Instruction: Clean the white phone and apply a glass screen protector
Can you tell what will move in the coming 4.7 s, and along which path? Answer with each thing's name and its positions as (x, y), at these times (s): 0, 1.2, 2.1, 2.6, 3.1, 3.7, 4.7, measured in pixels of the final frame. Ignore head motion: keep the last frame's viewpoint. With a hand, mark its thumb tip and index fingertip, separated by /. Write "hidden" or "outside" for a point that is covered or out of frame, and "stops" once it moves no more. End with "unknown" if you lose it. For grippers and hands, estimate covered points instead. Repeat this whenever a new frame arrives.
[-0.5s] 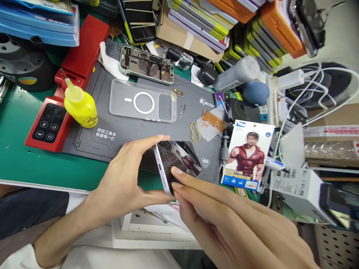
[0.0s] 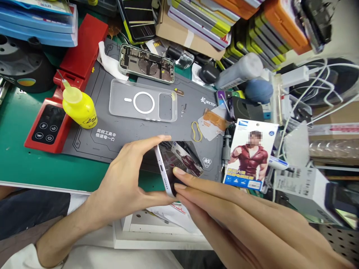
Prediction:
white smartphone: (178, 163) (177, 163) (176, 163) (177, 164) (176, 164) (174, 163) (232, 222)
right hand: (202, 198)/(178, 193) (198, 196)/(175, 193) (190, 199)/(171, 196) (198, 195)/(178, 194) (191, 197)/(177, 195) (185, 197)/(175, 194) unknown

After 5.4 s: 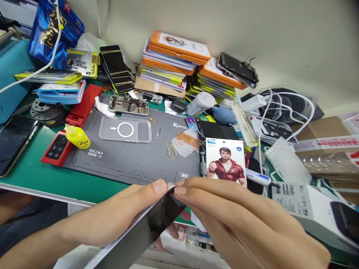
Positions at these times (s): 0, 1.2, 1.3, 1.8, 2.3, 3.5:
white smartphone: (137, 233) (127, 240) (128, 240) (123, 241) (123, 238) (169, 209)
left hand: (173, 180)/(188, 241) (172, 190)/(187, 213) (172, 190)/(184, 216) (165, 183)/(169, 222) (165, 185)/(180, 213) (142, 177)/(162, 146)
right hand: (170, 211)/(173, 194) (199, 211)/(171, 201) (200, 208)/(171, 200) (189, 194)/(169, 198) (177, 191)/(170, 197) (202, 190)/(198, 203)

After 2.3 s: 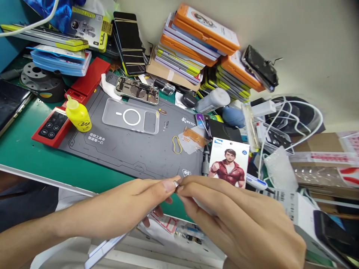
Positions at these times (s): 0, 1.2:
white smartphone: (125, 233) (196, 210)
left hand: (179, 180)/(187, 210) (173, 169)/(187, 134)
right hand: (190, 188)/(183, 193) (224, 190)/(221, 204)

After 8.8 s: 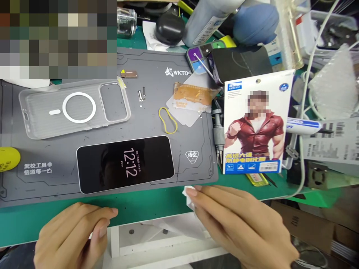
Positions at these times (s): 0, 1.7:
small white cleaning wipe: (189, 197) (126, 214)
left hand: (97, 217)/(109, 223) (87, 245)/outside
right hand: (198, 190)/(188, 192) (139, 211)/(119, 215)

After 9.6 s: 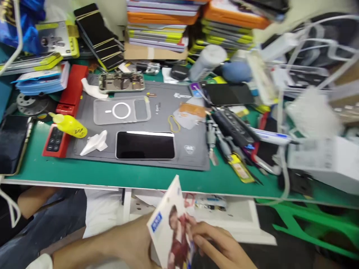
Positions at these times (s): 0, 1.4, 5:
screen protector package with a man in red: hidden (187, 203) (254, 168)

